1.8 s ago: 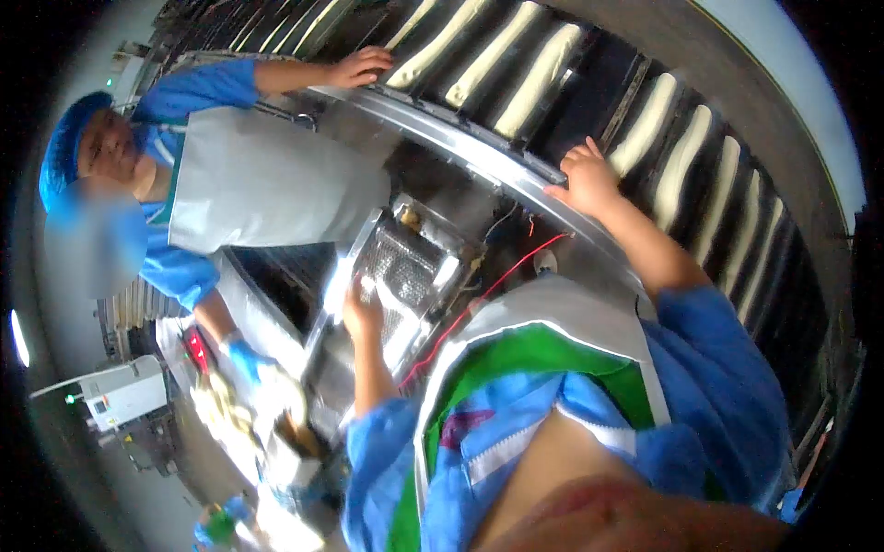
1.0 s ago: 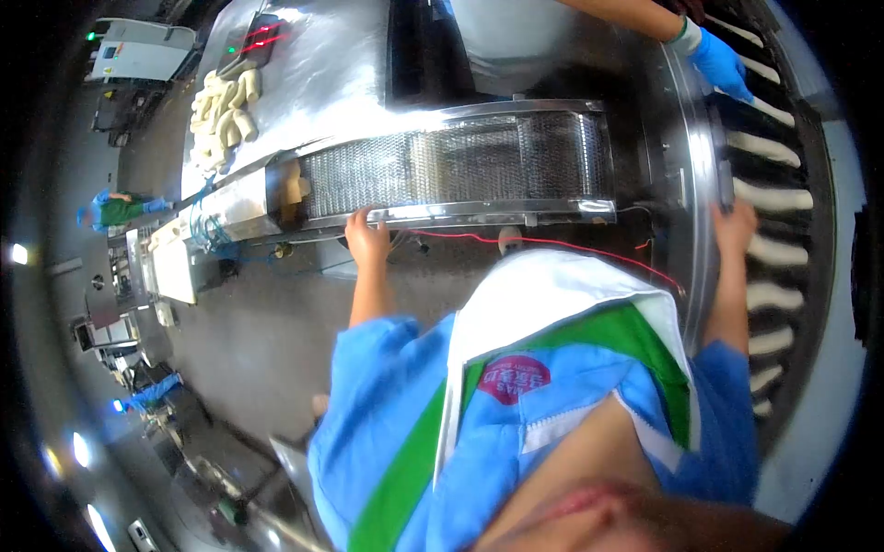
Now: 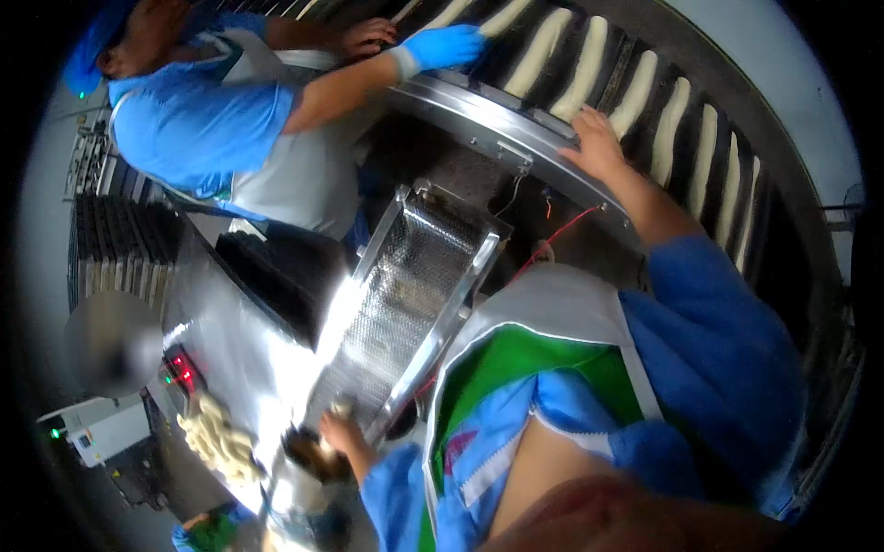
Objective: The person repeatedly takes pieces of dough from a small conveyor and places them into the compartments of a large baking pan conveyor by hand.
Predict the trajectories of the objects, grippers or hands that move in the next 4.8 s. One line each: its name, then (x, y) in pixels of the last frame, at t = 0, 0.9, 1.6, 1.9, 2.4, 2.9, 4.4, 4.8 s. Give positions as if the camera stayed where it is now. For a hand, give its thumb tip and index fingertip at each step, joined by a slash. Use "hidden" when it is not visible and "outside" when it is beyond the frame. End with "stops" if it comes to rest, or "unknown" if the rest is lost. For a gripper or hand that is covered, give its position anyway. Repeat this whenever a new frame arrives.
long dough roll: (340, 411) (288, 289) (652, 202) (680, 198) (639, 180) (513, 20) stops
left hand: (338, 414)/(326, 413) (290, 375)/(237, 355) (689, 239)/(681, 195) (690, 244)/(698, 216) (534, 213)/(533, 192) (452, 290)/(444, 273) (396, 392)/(384, 392) (357, 420)/(342, 413)
right hand: (566, 151)/(575, 123) (543, 184)/(518, 176) (739, 184)/(727, 180) (708, 164)/(722, 162) (668, 155)/(671, 130) (640, 184)/(643, 171) (631, 159)/(644, 144) (625, 161)/(639, 145)

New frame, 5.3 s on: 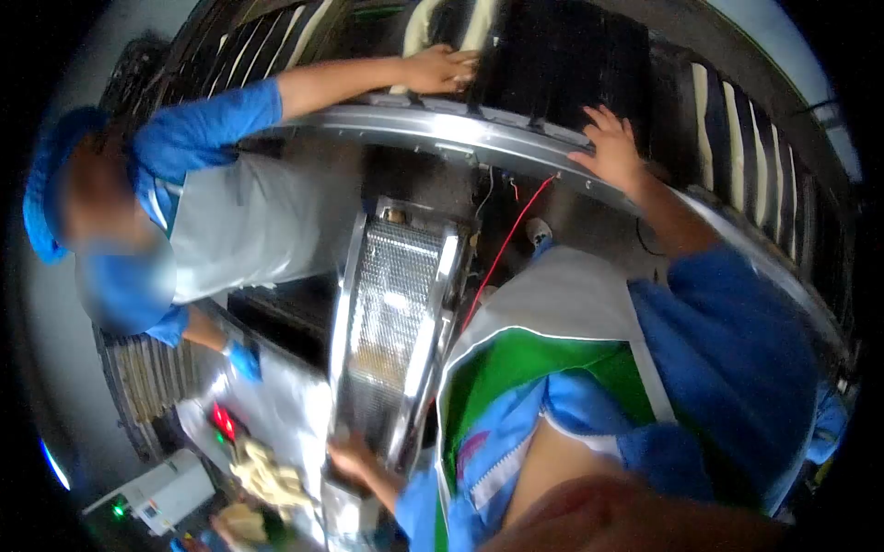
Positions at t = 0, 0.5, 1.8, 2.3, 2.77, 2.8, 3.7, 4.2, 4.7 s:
long dough roll: (340, 439) (339, 167) (437, 35) stops
left hand: (348, 429)/(331, 433) (213, 288)/(170, 294) (412, 389)/(404, 394) (430, 423)/(422, 427) (416, 420)/(406, 424) (413, 422)/(403, 427) (372, 442)/(355, 449) (358, 432)/(344, 432) (336, 439)/(321, 445)
right hand: (577, 157)/(590, 134) (580, 156)/(585, 129) (496, 114)/(495, 89) (471, 110)/(477, 83) (489, 110)/(491, 81) (488, 111)/(492, 82) (495, 117)/(505, 84) (485, 118)/(492, 86) (475, 119)/(477, 86)

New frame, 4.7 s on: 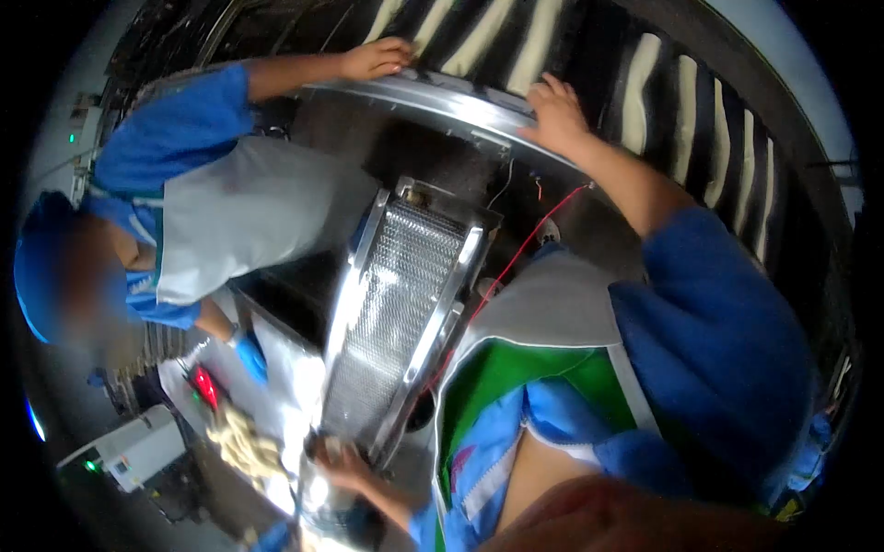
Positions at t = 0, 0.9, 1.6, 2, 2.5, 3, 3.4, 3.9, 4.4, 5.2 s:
long dough roll: (331, 448) (569, 50) (379, 7) (379, 7) (379, 7) (379, 7) (379, 7) (379, 7) (379, 7) hidden
long dough roll: hidden hidden hidden hidden (349, 429) (353, 427) (358, 415) (363, 366) (541, 34) (578, 72)
left hand: (336, 440)/(320, 444) (550, 102)/(548, 85) (436, 145)/(426, 133) (387, 297)/(372, 297) (389, 349)/(375, 346) (367, 380)/(354, 373) (380, 353)/(372, 348) (321, 354)/(302, 354) (588, 69)/(567, 44) (583, 135)/(580, 127)
right hand: (524, 131)/(530, 96) (670, 139)/(674, 119) (723, 164)/(733, 154) (728, 200)/(735, 198) (709, 161)/(711, 153) (685, 149)/(684, 128) (683, 168)/(684, 151) (689, 167)/(700, 160) (682, 155)/(688, 143) (648, 160)/(653, 149)

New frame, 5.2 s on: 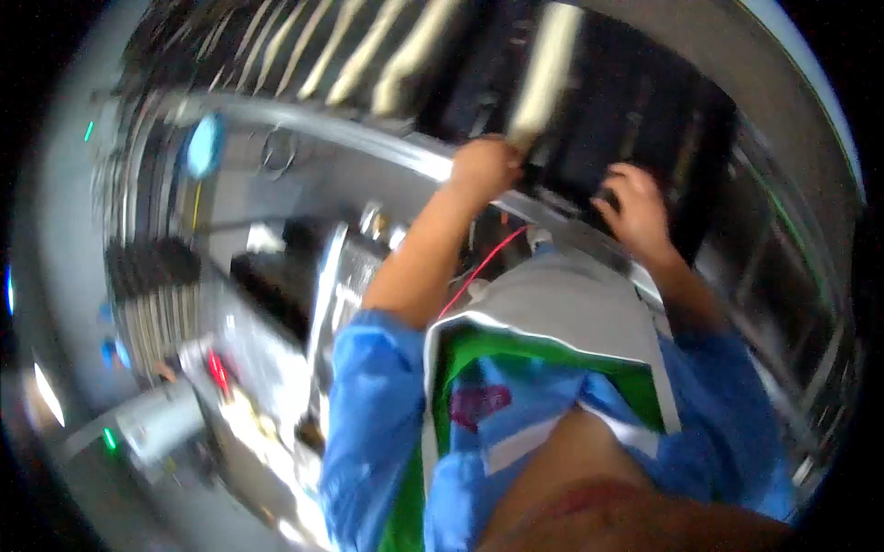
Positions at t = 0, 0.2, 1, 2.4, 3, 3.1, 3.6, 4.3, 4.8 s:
long dough roll: (544, 76) (480, 56) stops
long dough roll: hidden (298, 429) (308, 433) (527, 55) (532, 93) stops
long dough roll: hidden hidden hidden hidden (309, 409) (309, 409) (299, 403) (224, 335) (444, 43)
left hand: (513, 173)/(514, 160) (448, 220)/(445, 199) (338, 376)/(322, 367) (447, 150)/(430, 126) (392, 244)/(386, 230) (354, 295)/(342, 284) (337, 353)/(316, 342) (158, 377)/(141, 368) (392, 127)/(381, 109)
right hand: (600, 204)/(610, 187) (574, 214)/(579, 189) (528, 194)/(560, 171) (571, 236)/(587, 212) (563, 221)/(580, 200) (562, 218)/(577, 194) (536, 207)/(550, 175) (570, 250)/(599, 234) (587, 252)/(605, 236)

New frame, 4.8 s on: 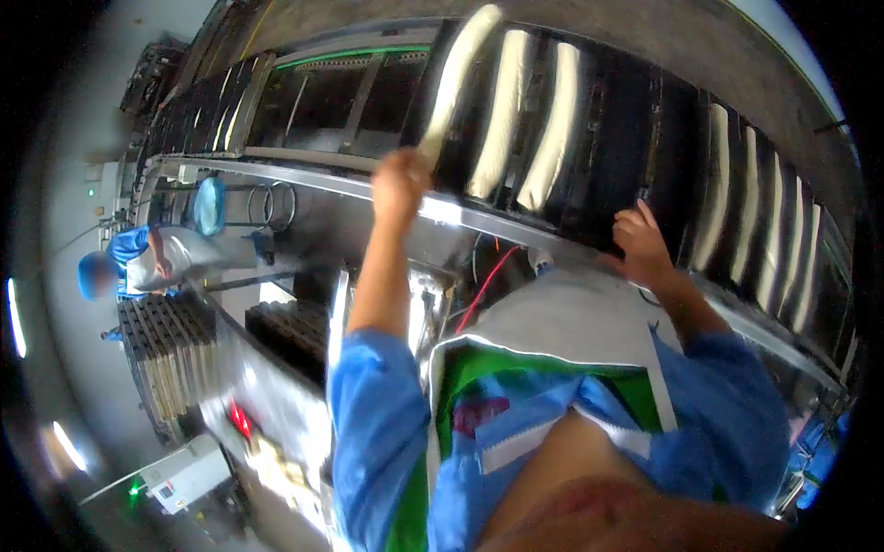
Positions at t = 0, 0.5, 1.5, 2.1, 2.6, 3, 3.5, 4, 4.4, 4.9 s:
long dough roll: (453, 80) (450, 97) (458, 75) (301, 93) stops
long dough roll: hidden hidden hidden (371, 470) (371, 470) (371, 462) (370, 457) (307, 433) (343, 124) (466, 77)
left hand: (411, 167)/(398, 150) (433, 195)/(419, 187) (436, 133)/(424, 126) (403, 348)/(388, 341) (390, 439)/(365, 437) (388, 444)/(366, 441) (390, 411)/(372, 402) (269, 444)/(252, 440) (269, 208)/(243, 203) (445, 161)/(445, 150)
right hand: (609, 261)/(623, 243) (604, 264)/(621, 243) (596, 252)/(619, 235) (555, 223)/(576, 202) (502, 209)/(513, 176) (486, 203)/(498, 167) (539, 227)/(541, 192) (497, 221)/(500, 186) (520, 225)/(522, 192) (526, 229)/(528, 196)

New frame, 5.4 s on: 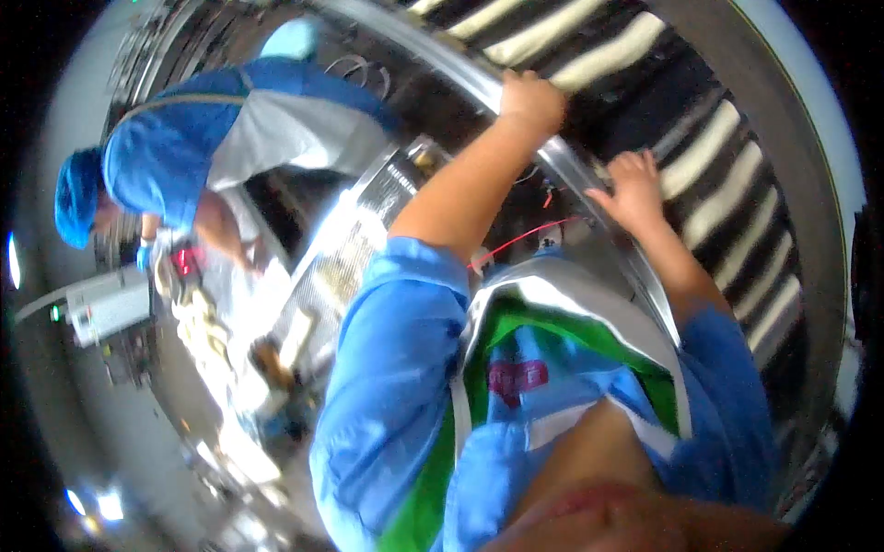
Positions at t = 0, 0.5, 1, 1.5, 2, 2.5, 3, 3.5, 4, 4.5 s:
long dough roll: (294, 339) (282, 344) (296, 328) (352, 112) (618, 53) (559, 21) hidden hidden hidden hidden
long dough roll: hidden hidden hidden hidden hidden hidden hidden (339, 304) (369, 261) (369, 261)
left hand: (544, 113)/(542, 109) (326, 313)/(307, 302) (328, 278)/(319, 269) (198, 166)/(159, 162) (561, 96)/(558, 78) (452, 116)/(450, 100) (354, 248)/(333, 244) (360, 282)/(332, 270) (326, 327)/(302, 315) (326, 327)/(315, 313)
right hand: (593, 192)/(613, 170) (581, 172)/(600, 151) (555, 158)/(575, 135) (550, 156)/(561, 128) (576, 164)/(577, 135) (748, 299)/(763, 299) (725, 281)/(739, 280) (727, 245)/(737, 233) (724, 248)/(738, 241) (695, 237)/(707, 240)

